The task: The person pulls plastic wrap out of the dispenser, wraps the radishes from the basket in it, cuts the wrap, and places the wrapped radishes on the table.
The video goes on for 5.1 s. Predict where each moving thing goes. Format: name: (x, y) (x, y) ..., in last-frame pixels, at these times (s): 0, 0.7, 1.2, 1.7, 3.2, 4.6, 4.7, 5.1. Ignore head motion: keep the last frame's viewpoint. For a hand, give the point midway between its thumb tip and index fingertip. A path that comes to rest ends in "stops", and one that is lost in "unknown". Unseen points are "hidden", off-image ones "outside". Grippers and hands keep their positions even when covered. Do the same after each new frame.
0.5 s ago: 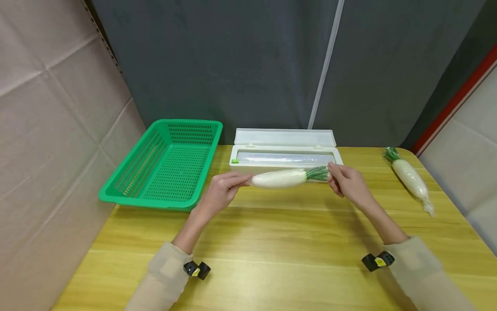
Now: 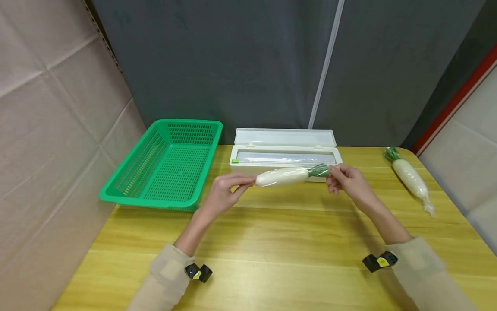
plastic-wrapped white radish with green top: (291, 175) (297, 177) (298, 182) (296, 185) (305, 153) (344, 147) (347, 148) (362, 156)
left hand: (253, 184) (259, 186) (276, 190) (287, 202) (294, 174) (259, 163) (256, 163) (247, 162)
right hand: (330, 173) (328, 163) (319, 166) (313, 159) (300, 161) (345, 150) (350, 150) (364, 156)

